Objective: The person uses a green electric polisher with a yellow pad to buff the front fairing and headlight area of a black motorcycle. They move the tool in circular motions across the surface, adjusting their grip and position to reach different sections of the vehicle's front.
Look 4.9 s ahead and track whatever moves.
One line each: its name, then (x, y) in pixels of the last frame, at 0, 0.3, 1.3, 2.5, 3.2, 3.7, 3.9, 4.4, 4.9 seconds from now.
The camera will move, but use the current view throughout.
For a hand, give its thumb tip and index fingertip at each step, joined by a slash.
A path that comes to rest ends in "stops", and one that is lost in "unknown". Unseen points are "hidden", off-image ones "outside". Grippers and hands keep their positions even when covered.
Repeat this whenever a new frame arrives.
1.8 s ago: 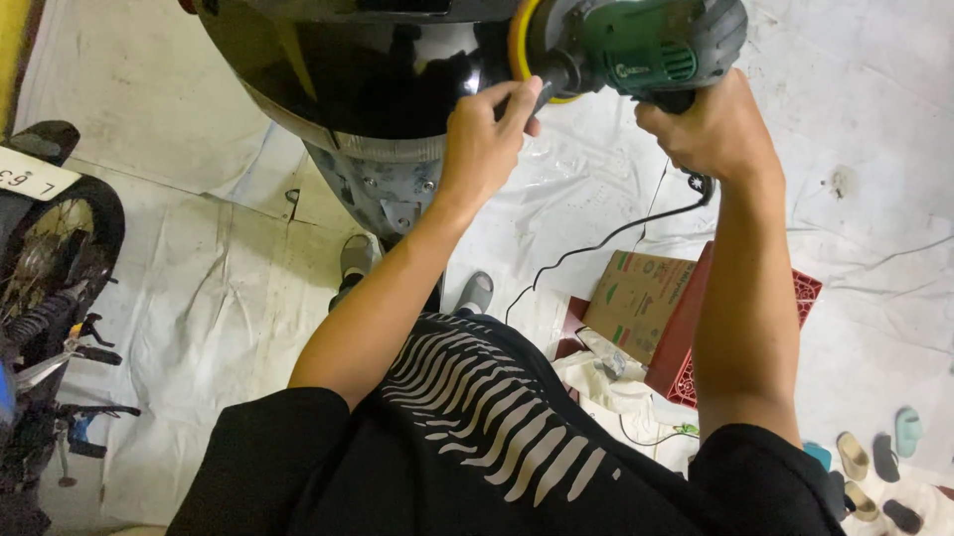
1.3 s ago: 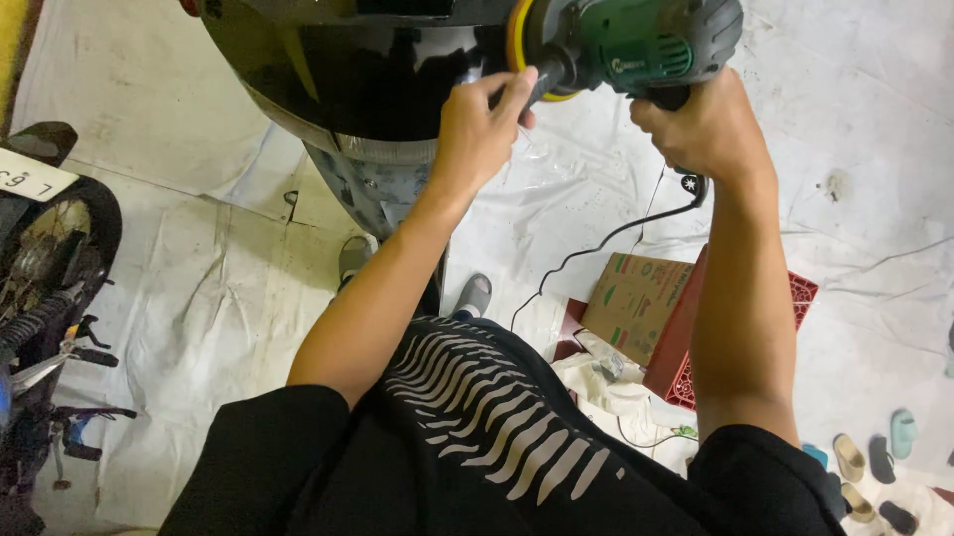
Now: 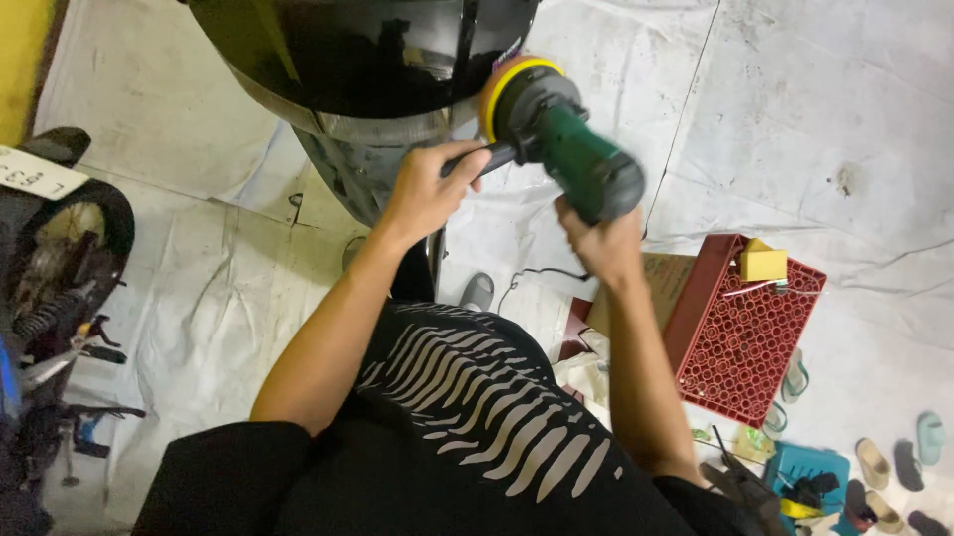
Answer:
green electric polisher with yellow pad: (563, 141) (506, 198) (340, 205) (271, 157) (270, 175) (288, 207) (323, 263) (406, 316) (406, 286)
left hand: (485, 157)/(492, 160) (429, 223)/(437, 203) (303, 224)/(297, 220) (224, 155)/(245, 146) (216, 175)/(233, 167) (245, 215)/(255, 205) (280, 259)/(287, 250) (365, 327)/(367, 318) (368, 301)/(367, 300)
right hand: (548, 190)/(557, 196) (495, 270)/(494, 257) (322, 261)/(348, 244) (235, 206)/(260, 198) (229, 224)/(260, 216) (243, 240)/(271, 241) (285, 292)/(306, 306) (390, 354)/(402, 361) (402, 320)/(414, 327)

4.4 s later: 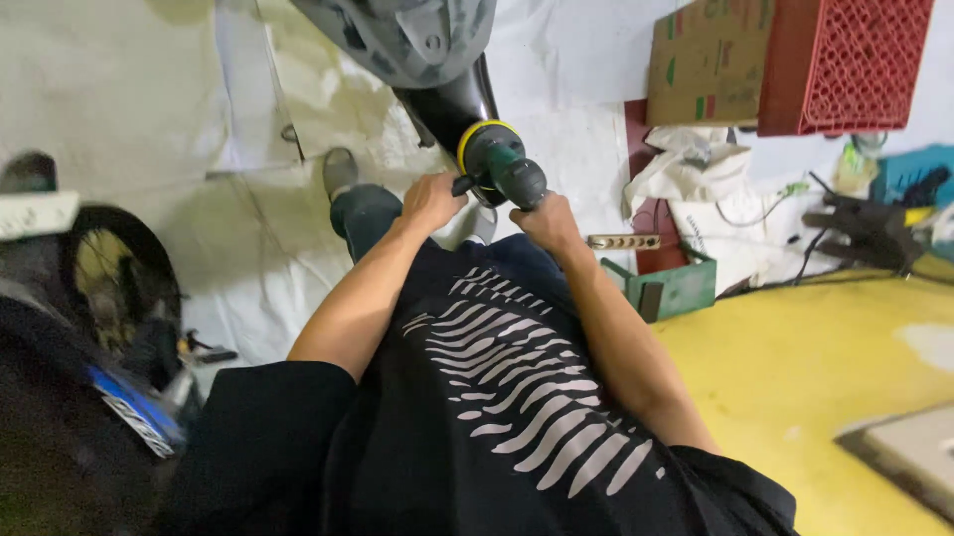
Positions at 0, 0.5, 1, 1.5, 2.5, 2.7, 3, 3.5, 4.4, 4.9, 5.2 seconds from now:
green electric polisher with yellow pad: (504, 164) (488, 128) (502, 182) (503, 162) (536, 170) (541, 196) (525, 145) (545, 154) (527, 151) (511, 140) (503, 126)
left hand: (464, 198)/(458, 190) (453, 167)/(449, 169) (466, 216)/(462, 211) (474, 208)/(468, 204) (509, 209)/(500, 210) (513, 234)/(504, 235) (499, 186)/(486, 184) (515, 194)/(505, 192) (502, 196)/(491, 194) (481, 180)/(473, 181) (474, 170)/(467, 173)
right hand: (509, 210)/(523, 213) (503, 168)/(517, 172) (501, 228)/(531, 216) (527, 200)/(542, 200) (556, 212)/(562, 204) (556, 231)/(565, 223) (546, 185)/(555, 182) (556, 196)/(565, 193) (552, 196)/(562, 192) (530, 184)/(542, 181) (526, 170)/(538, 171)

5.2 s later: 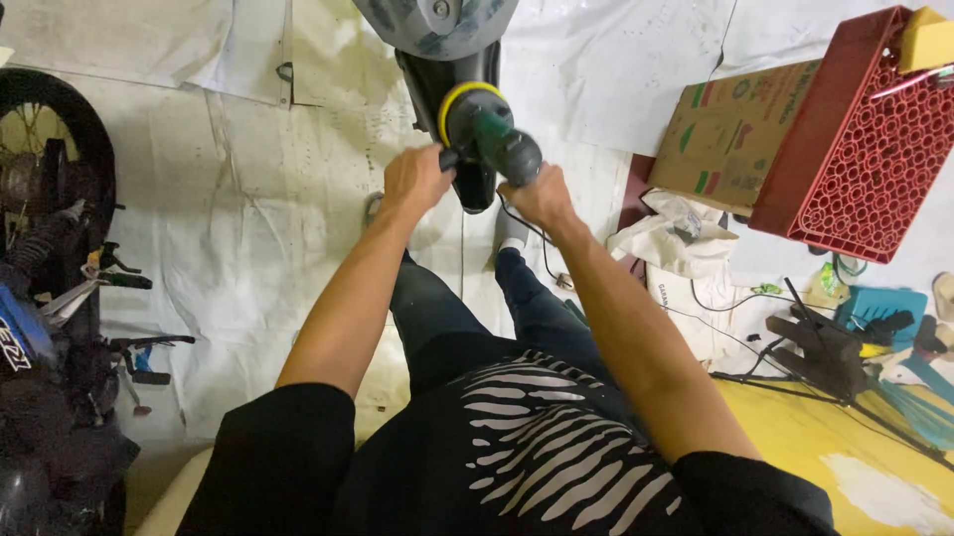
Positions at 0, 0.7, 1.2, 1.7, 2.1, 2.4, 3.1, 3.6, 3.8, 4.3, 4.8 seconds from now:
green electric polisher with yellow pad: (490, 131) (418, 132) (411, 141) (423, 162) (415, 141) (457, 193) (481, 182) (505, 181) (513, 129) (498, 222) (501, 248)
left hand: (446, 167)/(438, 167) (389, 172)/(393, 170) (396, 194)/(395, 197) (403, 196)/(402, 194) (392, 177)/(395, 169) (426, 225)/(426, 222) (447, 214)/(438, 212) (465, 212)/(456, 204) (462, 163)/(455, 152) (462, 250)/(456, 248) (468, 275)/(461, 271)
right hand: (500, 185)/(514, 190) (425, 183)/(447, 174) (410, 192)/(433, 179) (424, 212)/(449, 198) (425, 196)/(443, 183) (462, 245)/(480, 232) (486, 236)/(507, 220) (513, 236)/(524, 240) (523, 191)/(532, 191) (512, 270)/(523, 272) (513, 294)/(524, 276)

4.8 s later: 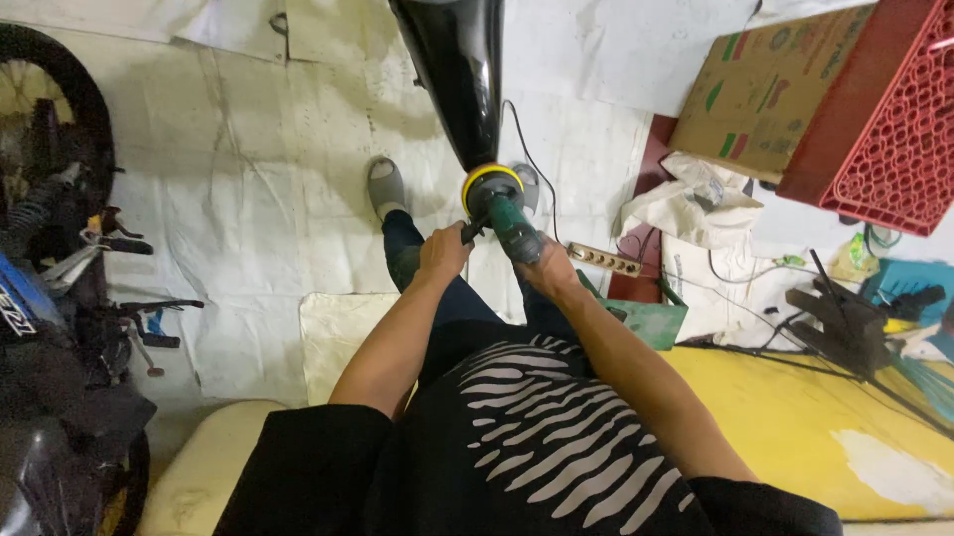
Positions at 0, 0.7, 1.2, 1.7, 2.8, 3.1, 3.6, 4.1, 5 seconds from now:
green electric polisher with yellow pad: (504, 213) (511, 213) (483, 217) (492, 197) (574, 65) (590, 25) outside (585, 59) (565, 41)
left hand: (468, 242)/(461, 238) (476, 243)/(471, 238) (446, 249)/(444, 236) (449, 220)/(446, 227) (509, 80)/(503, 67) (529, 39)/(529, 16) (544, 7)/outside (541, 67)/(535, 42) (503, 69)/(492, 46)
right hand: (515, 263)/(528, 244) (522, 258)/(535, 254) (497, 262)/(510, 252) (501, 249)/(518, 243) (566, 123)/(570, 117) (581, 83)/(579, 81) (583, 63)/(584, 57) (576, 107)/(581, 116) (568, 106)/(570, 119)

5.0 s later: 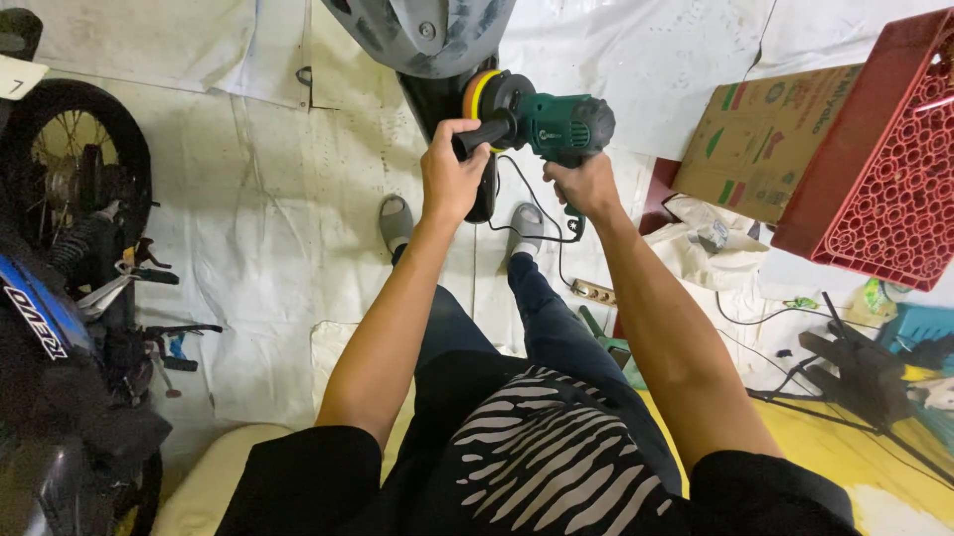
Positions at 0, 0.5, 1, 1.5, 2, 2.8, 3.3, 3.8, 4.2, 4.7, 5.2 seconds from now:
green electric polisher with yellow pad: (543, 119) (538, 117) (513, 132) (422, 168) (386, 145) (368, 139) (378, 140) (399, 144) (423, 137) (466, 137) (499, 230)
left hand: (487, 142)/(477, 123) (477, 144)/(469, 123) (455, 157)/(439, 137) (371, 168)/(363, 162) (351, 144)/(364, 139) (339, 143)/(352, 134) (349, 149)/(362, 144) (366, 148)/(372, 153) (373, 140)/(373, 154) (405, 142)/(386, 148) (447, 241)/(434, 242)
right hand: (547, 174)/(550, 186) (544, 170)/(546, 164) (512, 181)/(519, 195) (421, 240)/(447, 187) (372, 219)/(388, 158) (367, 208)/(383, 150) (373, 212)/(389, 148) (399, 221)/(415, 154) (425, 213)/(443, 147) (464, 213)/(481, 175) (499, 293)/(514, 280)

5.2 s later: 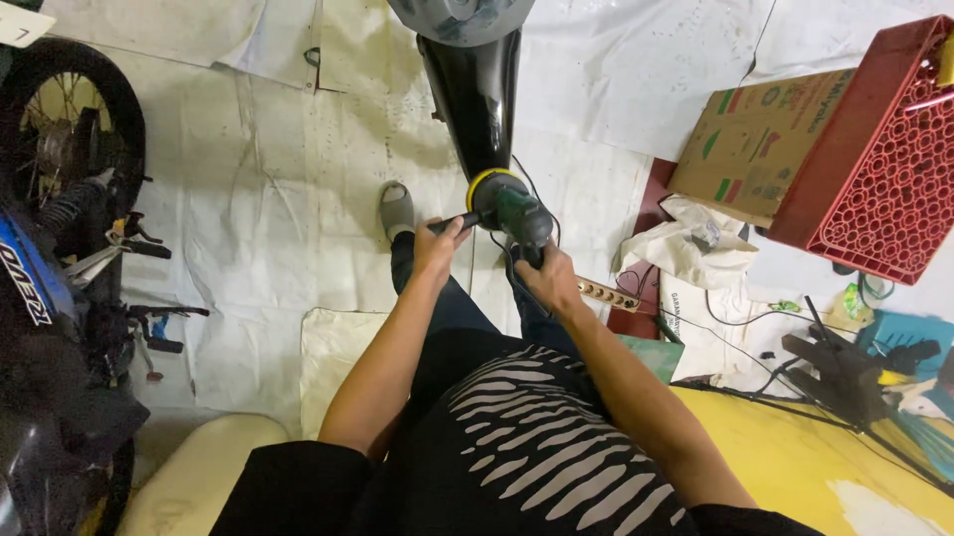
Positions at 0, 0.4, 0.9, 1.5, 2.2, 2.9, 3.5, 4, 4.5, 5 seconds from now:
green electric polisher with yellow pad: (511, 205) (526, 162) (526, 166) (573, 147) (573, 199) (596, 81) (583, 127) (550, 213) (511, 182) (441, 129)
left hand: (457, 217)/(442, 219) (466, 167)/(448, 167) (464, 179)/(448, 180) (523, 132)/(501, 126) (525, 193)/(505, 186) (534, 69)/(517, 61) (528, 124)/(511, 115) (500, 214)/(485, 205) (442, 207)/(431, 193) (408, 171)/(396, 158)
right hand: (511, 264)/(525, 254) (532, 216)/(546, 210) (534, 221)/(552, 214) (565, 185)/(575, 195) (577, 233)/(581, 240) (596, 120)/(599, 122) (586, 166)/(591, 175) (557, 250)/(566, 257) (518, 234)/(535, 235) (451, 203)/(461, 154)

